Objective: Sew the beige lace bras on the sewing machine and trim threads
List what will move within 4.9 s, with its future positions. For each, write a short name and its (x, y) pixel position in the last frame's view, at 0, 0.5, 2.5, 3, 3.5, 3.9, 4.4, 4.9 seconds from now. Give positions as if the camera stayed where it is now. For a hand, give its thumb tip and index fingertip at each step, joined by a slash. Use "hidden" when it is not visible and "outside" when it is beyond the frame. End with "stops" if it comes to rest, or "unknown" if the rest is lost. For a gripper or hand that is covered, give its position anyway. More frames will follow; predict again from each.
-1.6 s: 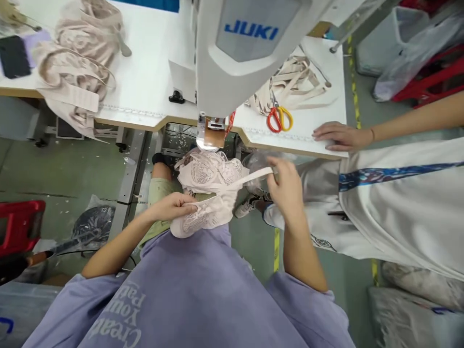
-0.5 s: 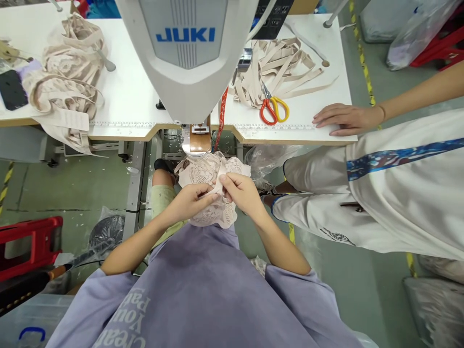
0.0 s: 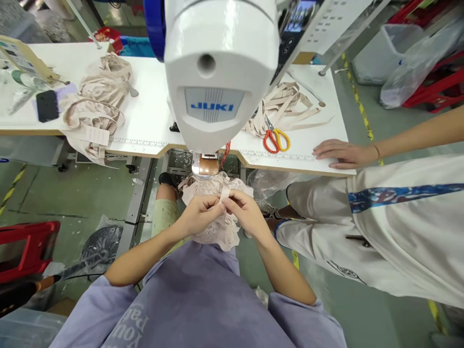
beige lace bra: (218, 224) (212, 199) (221, 189) (211, 189) (202, 192) (203, 196) (200, 208) (202, 214)
left hand: (228, 203)/(213, 216) (196, 179)/(202, 172) (210, 184)/(213, 166) (183, 170)/(183, 160) (191, 166)/(191, 173) (196, 169)/(189, 170) (203, 184)/(187, 188) (189, 197)/(182, 210)
right hand: (223, 197)/(220, 202) (217, 153)/(217, 155) unknown

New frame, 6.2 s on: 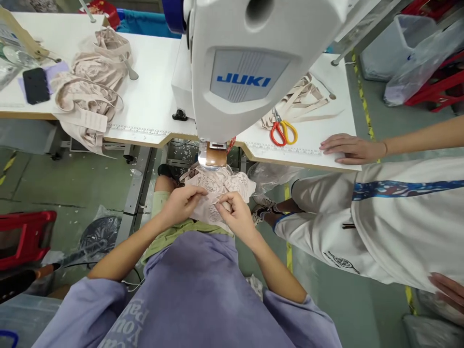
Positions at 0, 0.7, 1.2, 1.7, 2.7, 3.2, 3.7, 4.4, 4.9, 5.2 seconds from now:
beige lace bra: (210, 207) (213, 223) (208, 236) (206, 215) hidden hidden (193, 239) (218, 203) (217, 206) (222, 212)
left hand: (199, 195)/(204, 194) (203, 214)/(207, 214) (202, 220)/(205, 219) (200, 208)/(200, 211) unknown
right hand: (218, 205)/(220, 203) (219, 205)/(218, 208) (206, 229)/(205, 233) (205, 218)/(204, 223) unknown

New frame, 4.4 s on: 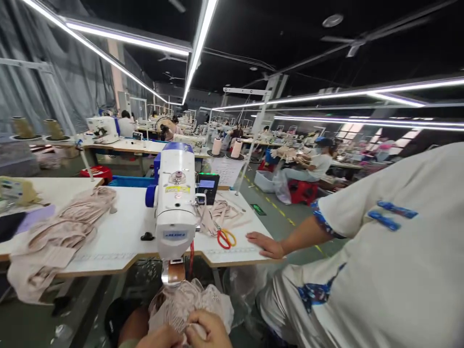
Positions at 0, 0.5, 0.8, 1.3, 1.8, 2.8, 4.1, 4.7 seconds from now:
beige lace bra: (190, 331) (187, 331) (193, 339) (193, 339) (195, 340) (188, 303) (196, 301) (197, 301)
right hand: (187, 325)/(186, 325) (187, 316)/(188, 327) (193, 323)/(192, 330) (194, 324)/(194, 337) (196, 332)/(195, 343) (185, 268)/(187, 277) (208, 188)/(215, 183) (213, 214)/(218, 212)

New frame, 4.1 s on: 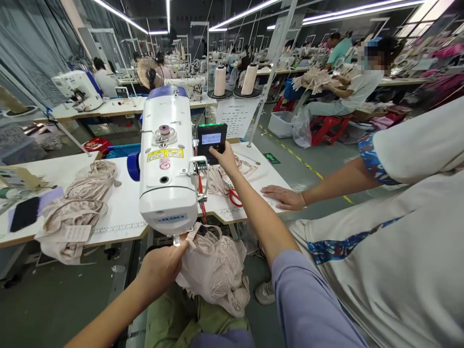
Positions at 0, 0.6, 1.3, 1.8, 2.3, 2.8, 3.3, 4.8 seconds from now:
beige lace bra: (212, 269) (212, 268) (206, 267) (207, 260) (208, 258) (209, 258) (205, 260) (168, 309)
left hand: (175, 254)/(186, 244) (179, 255)/(186, 245) (185, 259)/(190, 244) (183, 255)/(187, 255) (183, 254)/(187, 248) (184, 254)/(189, 241) (180, 255)/(187, 243) (149, 292)/(150, 291)
right hand: (211, 149)/(219, 142) (220, 180)/(227, 176) (202, 242)/(195, 233) (200, 234)/(199, 236) (200, 233)/(195, 235) (200, 232)/(198, 233) (198, 234)/(197, 234) (167, 284)/(172, 281)

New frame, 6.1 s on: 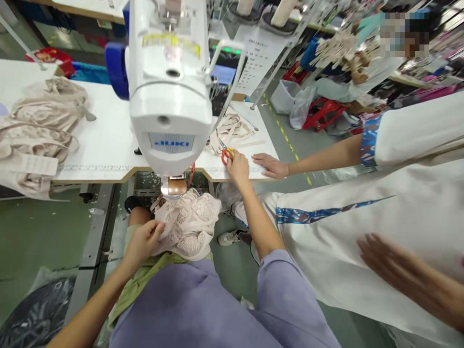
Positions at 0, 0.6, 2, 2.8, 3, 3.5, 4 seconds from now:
beige lace bra: (185, 227) (175, 235) (170, 234) (179, 230) (180, 236) (181, 241) (190, 220)
red and yellow scissors: (227, 155) (207, 231) (169, 245) (206, 230) (224, 187) (219, 162) (219, 162)
left hand: (164, 224)/(161, 234) (162, 217)/(166, 223) (164, 222)/(165, 229) (155, 220)/(158, 218) (154, 220)/(160, 219) (175, 224)/(167, 228) (179, 202)/(181, 213)
right hand: (229, 162)/(232, 153) (218, 232)/(219, 218) (184, 250)/(185, 235) (213, 231)/(215, 221) (225, 187)/(230, 182) (191, 222)/(189, 214) (191, 189)/(196, 190)

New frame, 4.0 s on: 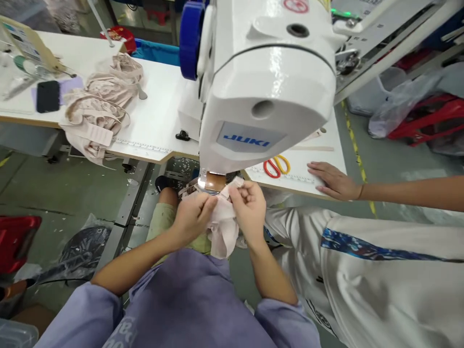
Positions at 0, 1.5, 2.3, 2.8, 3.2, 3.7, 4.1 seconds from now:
beige lace bra: (223, 220) (225, 203) (227, 206) (228, 205) (226, 207) (219, 212) (215, 224)
left hand: (216, 198)/(214, 209) (211, 188)/(213, 182) (207, 192)/(209, 188) (211, 194)/(214, 191) (206, 193)/(210, 189) (199, 195)/(206, 193) (207, 225)/(207, 221)
right hand: (232, 187)/(236, 189) (226, 164)/(228, 169) (225, 161)/(225, 164) (228, 162)/(228, 164) (228, 165)/(228, 166) (233, 179)/(229, 185) (213, 235)/(209, 231)

